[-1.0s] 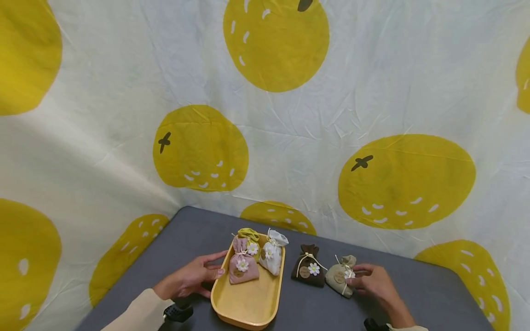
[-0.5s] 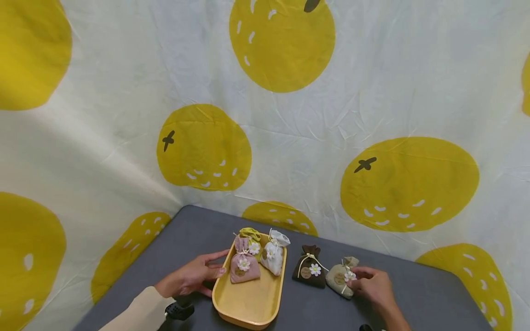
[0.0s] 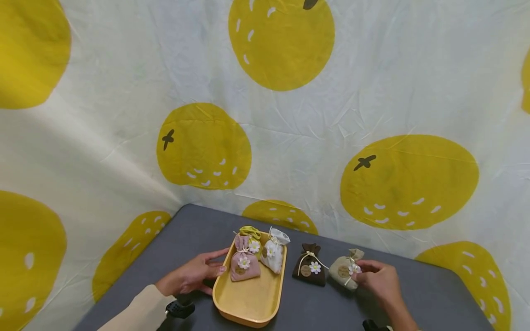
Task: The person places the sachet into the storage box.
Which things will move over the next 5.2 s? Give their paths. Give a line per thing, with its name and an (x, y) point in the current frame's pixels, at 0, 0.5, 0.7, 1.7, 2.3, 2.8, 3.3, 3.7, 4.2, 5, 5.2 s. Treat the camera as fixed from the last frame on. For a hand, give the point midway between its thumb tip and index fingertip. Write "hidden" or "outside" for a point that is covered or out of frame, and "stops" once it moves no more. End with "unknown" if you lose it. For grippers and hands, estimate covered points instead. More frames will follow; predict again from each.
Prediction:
beige sachet with white flower: (344, 270) (342, 261) (337, 256) (306, 242) (285, 248) (273, 258) (266, 265) (265, 268) (265, 274) stops
right hand: (360, 272) (358, 262) (353, 258) (320, 243) (298, 250) (284, 259) (278, 266) (277, 269) (276, 273) (321, 256) (324, 261)

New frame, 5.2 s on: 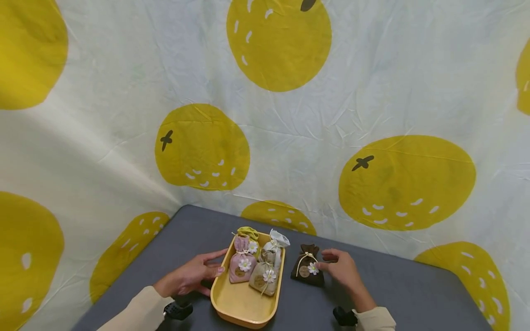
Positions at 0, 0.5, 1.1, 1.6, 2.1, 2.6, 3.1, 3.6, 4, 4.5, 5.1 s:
dark brown sachet with white flower: (308, 267) (307, 267) (310, 267) (310, 261) (304, 261) (286, 262) (266, 266) (244, 278) (232, 285) stops
right hand: (323, 261) (318, 269) (321, 267) (323, 262) (315, 259) (298, 260) (278, 265) (255, 276) (243, 285) (240, 288) (248, 288)

